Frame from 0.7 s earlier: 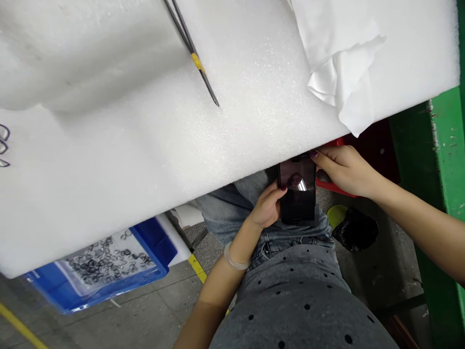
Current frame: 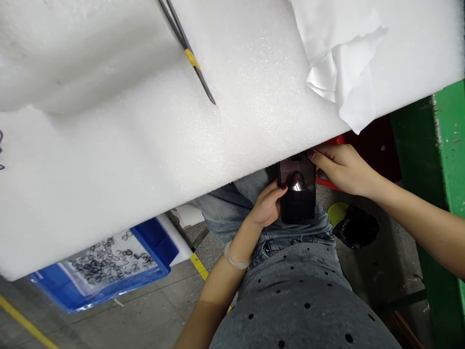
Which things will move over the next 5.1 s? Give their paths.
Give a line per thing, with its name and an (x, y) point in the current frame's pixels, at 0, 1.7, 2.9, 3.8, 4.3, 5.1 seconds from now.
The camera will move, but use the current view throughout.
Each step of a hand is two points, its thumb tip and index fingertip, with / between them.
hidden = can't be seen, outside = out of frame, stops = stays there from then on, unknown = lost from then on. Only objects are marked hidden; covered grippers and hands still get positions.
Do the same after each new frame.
left hand: (290, 186)/(295, 179) (270, 211)/(292, 178) (290, 199)/(294, 177) stops
right hand: (308, 153)/(320, 171) (309, 171)/(307, 170) (312, 166)/(298, 159) (315, 168)/(301, 161) stops

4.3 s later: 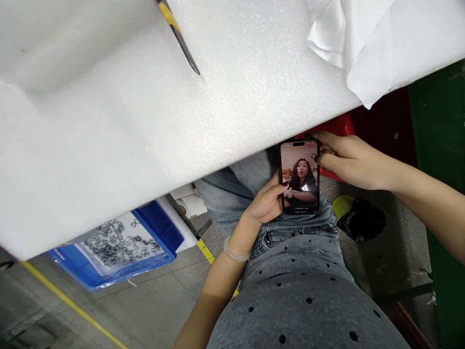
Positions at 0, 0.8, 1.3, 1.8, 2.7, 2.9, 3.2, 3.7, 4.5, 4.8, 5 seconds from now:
left hand: (292, 183)/(297, 166) (292, 186)/(296, 164) (292, 200)/(296, 163) (293, 191)/(297, 164) (292, 199)/(297, 160) (294, 191)/(297, 160) (288, 176)/(295, 161) (279, 169)/(304, 165) (289, 176)/(298, 161) (295, 183)/(298, 164) (295, 195)/(298, 165)

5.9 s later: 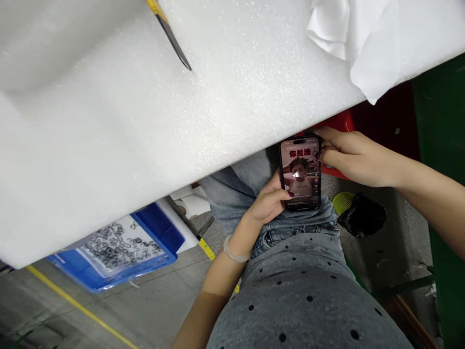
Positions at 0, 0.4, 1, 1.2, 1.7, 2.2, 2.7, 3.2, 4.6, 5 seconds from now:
left hand: (295, 197)/(298, 162) (290, 176)/(302, 165) (290, 176)/(296, 160) (296, 190)/(297, 159) (282, 165)/(296, 150) (289, 174)/(281, 143) (293, 180)/(281, 146) (290, 178)/(280, 146) (291, 187)/(277, 146) (292, 189)/(277, 146)
right hand: (319, 153)/(303, 142) (318, 155)/(301, 144) (320, 154)/(304, 147) (320, 155)/(303, 147) (318, 153)/(305, 147) (318, 155)/(303, 145) (314, 158)/(304, 149) (315, 160)/(301, 145) (315, 180)/(304, 129) (319, 179)/(302, 131)

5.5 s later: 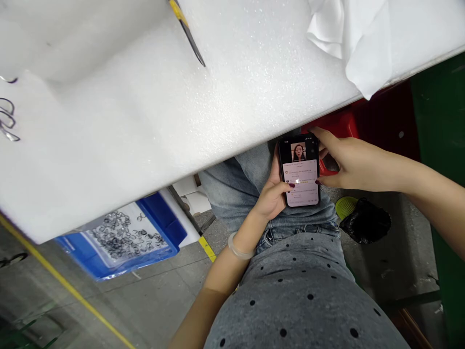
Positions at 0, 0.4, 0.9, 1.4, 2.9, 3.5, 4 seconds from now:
right hand: (316, 179)/(301, 132) (317, 180)/(301, 133) (316, 179)/(303, 132) (316, 177)/(304, 133) (314, 178)/(303, 132) (313, 172)/(306, 132) (310, 171)/(303, 129)

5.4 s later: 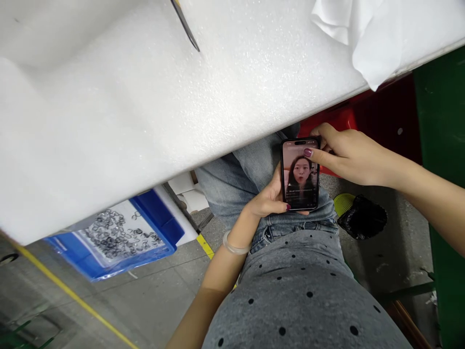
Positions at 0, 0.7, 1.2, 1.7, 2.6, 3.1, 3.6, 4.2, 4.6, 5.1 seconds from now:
left hand: (295, 209)/(289, 153) (295, 178)/(294, 153) (297, 190)/(292, 155) (307, 211)/(296, 157) (294, 176)/(297, 156) (287, 174)/(293, 154) (288, 177)/(294, 160) (288, 185)/(294, 160) (288, 185)/(293, 158) (283, 173)/(291, 160)

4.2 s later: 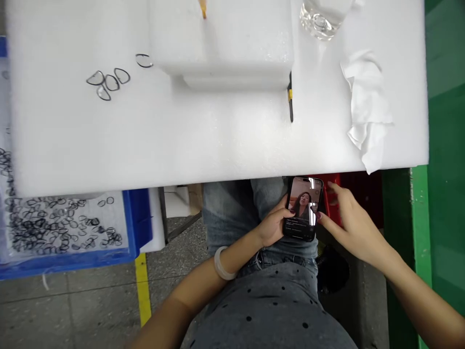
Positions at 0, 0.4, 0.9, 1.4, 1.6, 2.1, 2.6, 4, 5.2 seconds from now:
left hand: (296, 215)/(302, 197) (295, 215)/(300, 195) (293, 204)/(298, 197) (295, 217)/(299, 195) (292, 225)/(299, 198) (293, 223)/(298, 196) (294, 219)/(297, 194) (300, 211)/(297, 197) (300, 211)/(297, 198)
right hand: (320, 208)/(326, 182) (315, 217)/(312, 185) (312, 268)/(325, 271) (310, 256)/(318, 261) (317, 215)/(306, 208) (311, 218)/(302, 201) (320, 235)/(317, 223) (319, 218)/(314, 210) (318, 219)/(314, 210)

